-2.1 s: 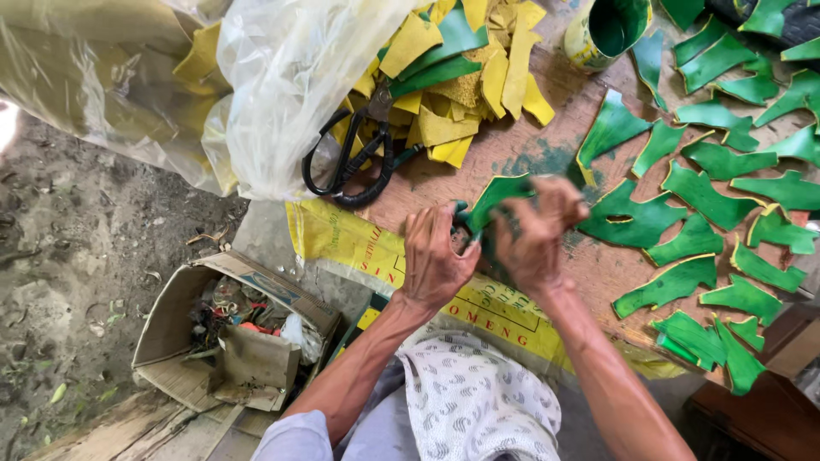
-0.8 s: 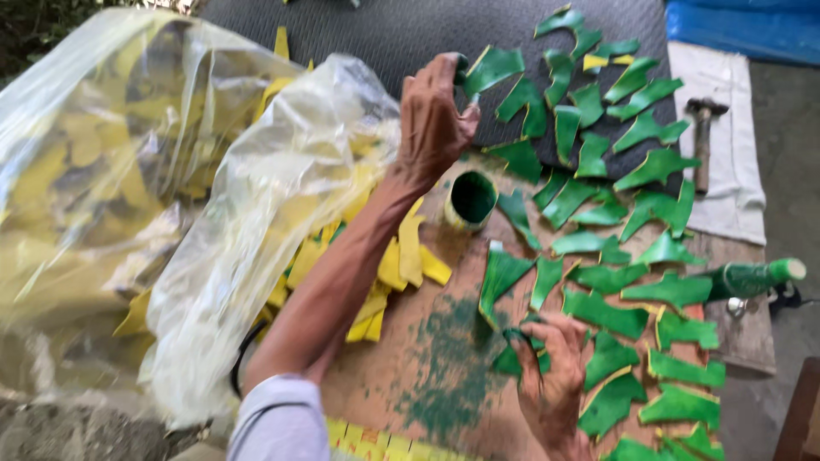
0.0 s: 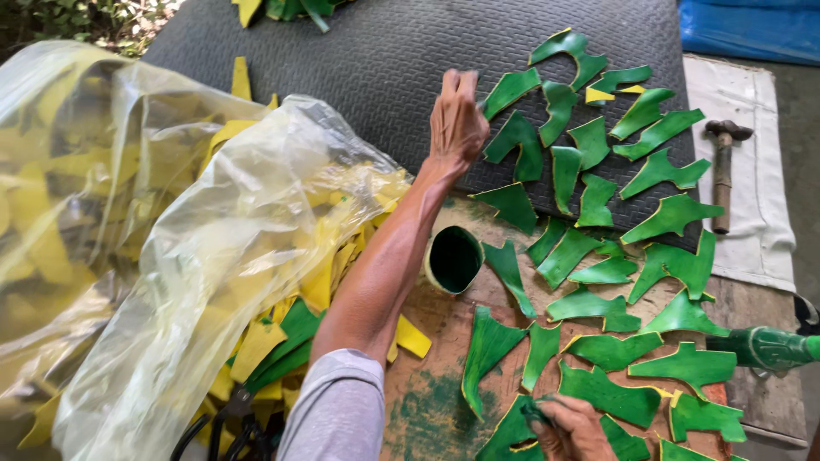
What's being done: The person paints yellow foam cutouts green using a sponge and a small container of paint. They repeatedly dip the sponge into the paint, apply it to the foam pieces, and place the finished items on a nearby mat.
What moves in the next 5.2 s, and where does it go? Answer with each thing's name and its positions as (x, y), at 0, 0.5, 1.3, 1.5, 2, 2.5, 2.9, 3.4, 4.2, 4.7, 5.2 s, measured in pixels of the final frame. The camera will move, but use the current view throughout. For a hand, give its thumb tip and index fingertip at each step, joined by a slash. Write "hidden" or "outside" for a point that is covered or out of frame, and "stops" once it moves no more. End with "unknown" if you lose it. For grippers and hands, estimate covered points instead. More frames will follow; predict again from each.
small green-stained sponge: (534, 411) (539, 452) (528, 410) (528, 409) (530, 409) (528, 445) outside outside outside outside (492, 285)
green flared foam cutout: (510, 90) (510, 90) (539, 59) (540, 60) (535, 61) (493, 114) (435, 185) stops
short green and yellow foam cutout: (256, 348) (256, 348) (256, 348) (256, 348) (256, 348) (256, 348) (327, 408) outside outside outside outside
left hand: (471, 101)/(476, 73) (349, 232)/(354, 212) (506, 94)/(527, 38) (505, 93)/(526, 41) (501, 78)/(521, 41) unknown
right hand: (533, 416)/(539, 405) (535, 460)/(540, 442) (525, 421)/(532, 410) (524, 420)/(531, 409) (525, 418)/(535, 406) (528, 445)/(531, 433) outside outside outside outside (491, 296)/(488, 284)

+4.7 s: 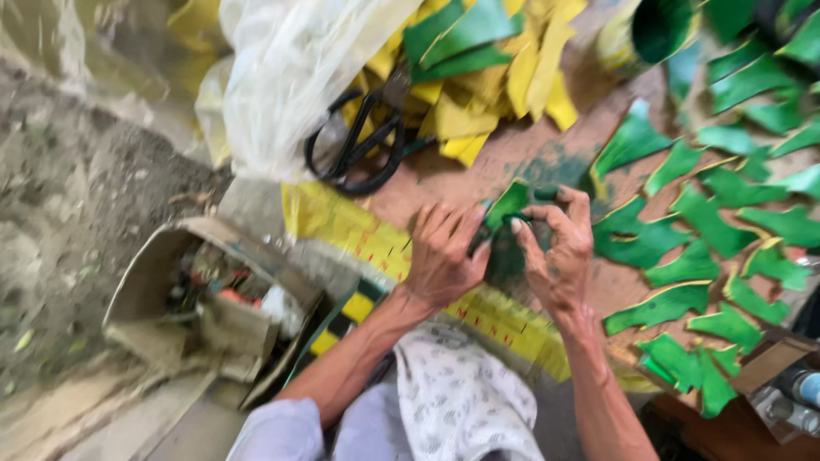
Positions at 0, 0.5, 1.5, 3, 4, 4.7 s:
small green-stained sponge: (523, 220) (680, 39) (652, 39) (538, 204) (541, 204) (521, 219)
short green and yellow foam cutout: (507, 205) (521, 199) (523, 195) (526, 183) (522, 180) (520, 191)
left hand: (482, 244)/(481, 207) (496, 230)/(485, 197) (498, 222)/(487, 192) (484, 217)/(479, 179) (502, 217)/(492, 168) (494, 226)/(483, 187)
right hand: (520, 223)/(531, 210) (666, 54)/(679, 35) (643, 51)/(653, 33) (518, 200)/(531, 192) (530, 201)/(539, 189) (513, 213)/(525, 205)

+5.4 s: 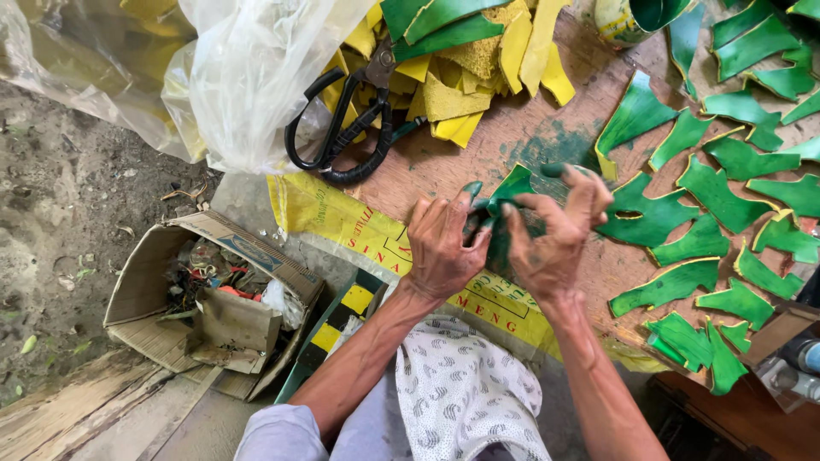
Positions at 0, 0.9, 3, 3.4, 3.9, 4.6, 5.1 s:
small green-stained sponge: (519, 215) (556, 190) (686, 158) (633, 187) (601, 222) (493, 218) (491, 220)
short green and yellow foam cutout: (510, 187) (508, 189) outside outside hidden hidden hidden
green triangular foam cutout: (447, 10) (447, 10) (447, 10) outside (504, 165) (513, 175) (517, 177)
left hand: (487, 225)/(471, 188) (484, 220)/(469, 180) outside (445, 4)/outside (485, 208)/(488, 169) (451, 225)/(448, 189) (454, 227)/(447, 187)
right hand: (511, 201)/(522, 200) (548, 182)/(560, 181) (681, 161)/(699, 159) (627, 191)/(643, 187) (597, 223)/(610, 213) (487, 220)/(496, 208) (483, 225)/(493, 213)

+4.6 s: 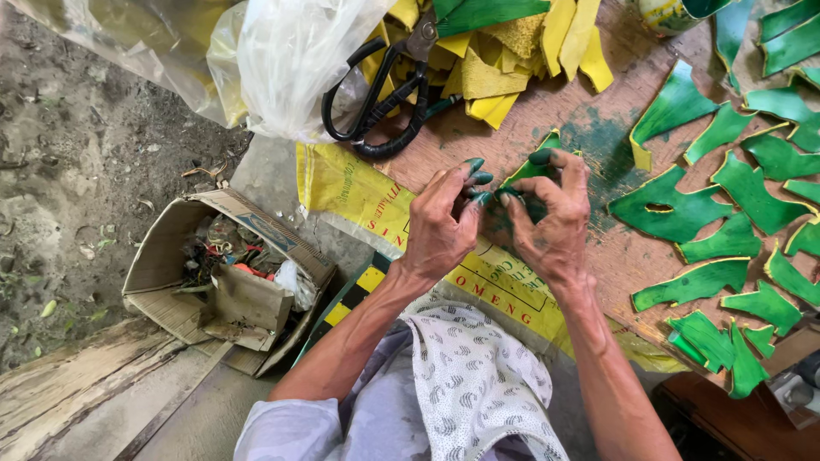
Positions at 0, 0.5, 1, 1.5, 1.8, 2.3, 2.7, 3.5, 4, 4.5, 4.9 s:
small green-stained sponge: (515, 199) (512, 201) (537, 194) (528, 200) (560, 192) (535, 205) (571, 168) (566, 151) (594, 142) (510, 231) (632, 131)
green triangular foam cutout: (533, 165) (538, 168) (528, 172) (528, 174) (526, 177) (522, 193) (522, 195) (519, 195) (521, 194) (520, 195) (515, 199)
left hand: (474, 200)/(475, 163) (477, 203)/(474, 161) (488, 213)/(484, 174) (494, 219)/(485, 200) (492, 222)/(484, 204) (480, 233)/(474, 214) (480, 234)/(470, 217) (478, 234)/(470, 217) (476, 233)/(469, 219) (477, 231)/(475, 215) (477, 234)/(471, 222)
right hand: (509, 201)/(519, 188) (504, 206)/(515, 194) (531, 194)/(541, 184) (514, 199)/(527, 200) (551, 189)/(561, 196) (523, 204)/(537, 198) (559, 157)/(570, 158) (560, 143)/(571, 140) (574, 148)/(584, 152) (498, 232)/(511, 220) (622, 130)/(637, 131)

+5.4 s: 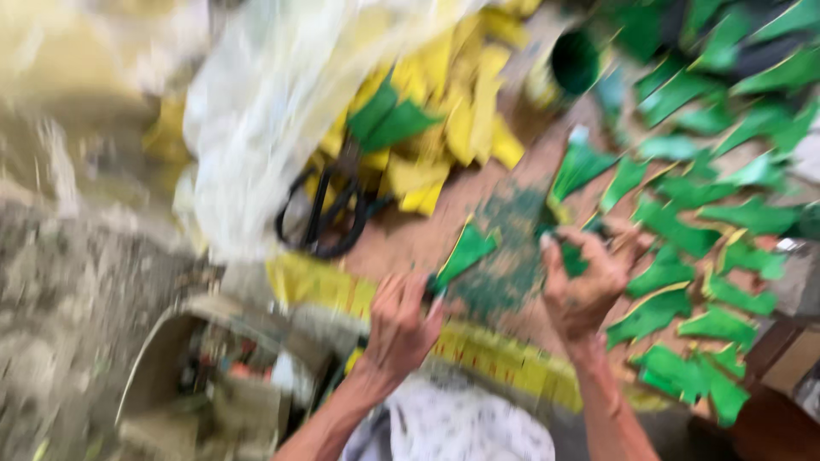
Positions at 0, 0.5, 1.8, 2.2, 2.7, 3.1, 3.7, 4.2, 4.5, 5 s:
small green-stained sponge: (559, 243) (692, 103) (663, 65) (553, 165) (570, 214) (534, 274) (484, 277) (480, 284) (490, 266) (494, 260)
green triangular foam cutout: (466, 252) outside hidden hidden hidden hidden hidden hidden hidden hidden
narrow green foam strip: hidden hidden (403, 76) (396, 82) (474, 210) (483, 258) stops
left hand: (436, 300)/(428, 277) outside outside (378, 94)/(384, 72) (452, 217)/(474, 209) (452, 288)/(456, 258) (445, 287)/(443, 247) (446, 288)/(441, 248) (446, 290)/(441, 248) (449, 291)/(437, 243)
right hand: (542, 240)/(559, 237) (680, 109)/(705, 98) (656, 78)/(672, 70) (552, 169)/(561, 155) (567, 218)/(578, 202) (532, 278)/(536, 269) (477, 281)/(485, 270) (471, 275)/(480, 270) (480, 263)/(490, 258) (478, 261)/(487, 258)

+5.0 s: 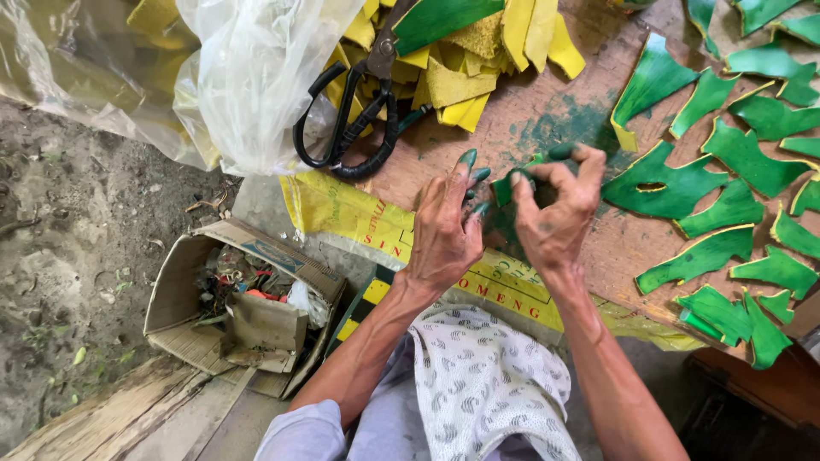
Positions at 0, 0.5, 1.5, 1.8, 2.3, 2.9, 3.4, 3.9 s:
small green-stained sponge: (529, 183) (535, 209) (557, 167) (535, 194) (537, 182) (621, 175) (599, 178) (577, 162)
narrow green foam strip: (511, 186) (498, 191) (504, 196) (502, 196) (502, 196) (568, 120) (534, 157) (524, 164)
left hand: (474, 216)/(466, 158) (486, 218)/(468, 170) (491, 229)/(462, 178) (491, 232)/(462, 180) (490, 228)/(463, 176) (573, 158)/(549, 71) (507, 183)/(527, 116) (485, 166)/(519, 111)
right hand: (510, 184)/(522, 181) (528, 205)/(543, 199) (543, 171)/(557, 172) (525, 185)/(541, 185) (534, 161)/(548, 165) (616, 173)/(634, 176) (591, 181)/(608, 174) (560, 168)/(576, 166)

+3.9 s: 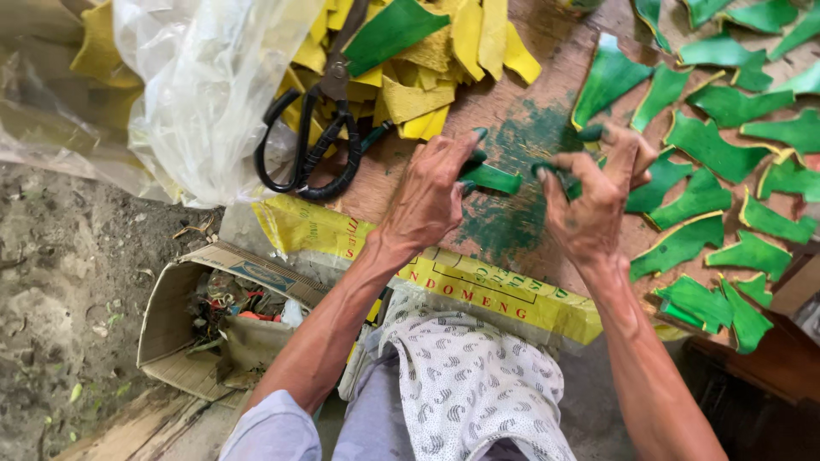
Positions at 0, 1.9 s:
small green-stained sponge: (547, 170) (670, 85)
narrow green foam strip: (492, 178) outside
right hand: (532, 176)/(546, 174) (674, 89)/(682, 69)

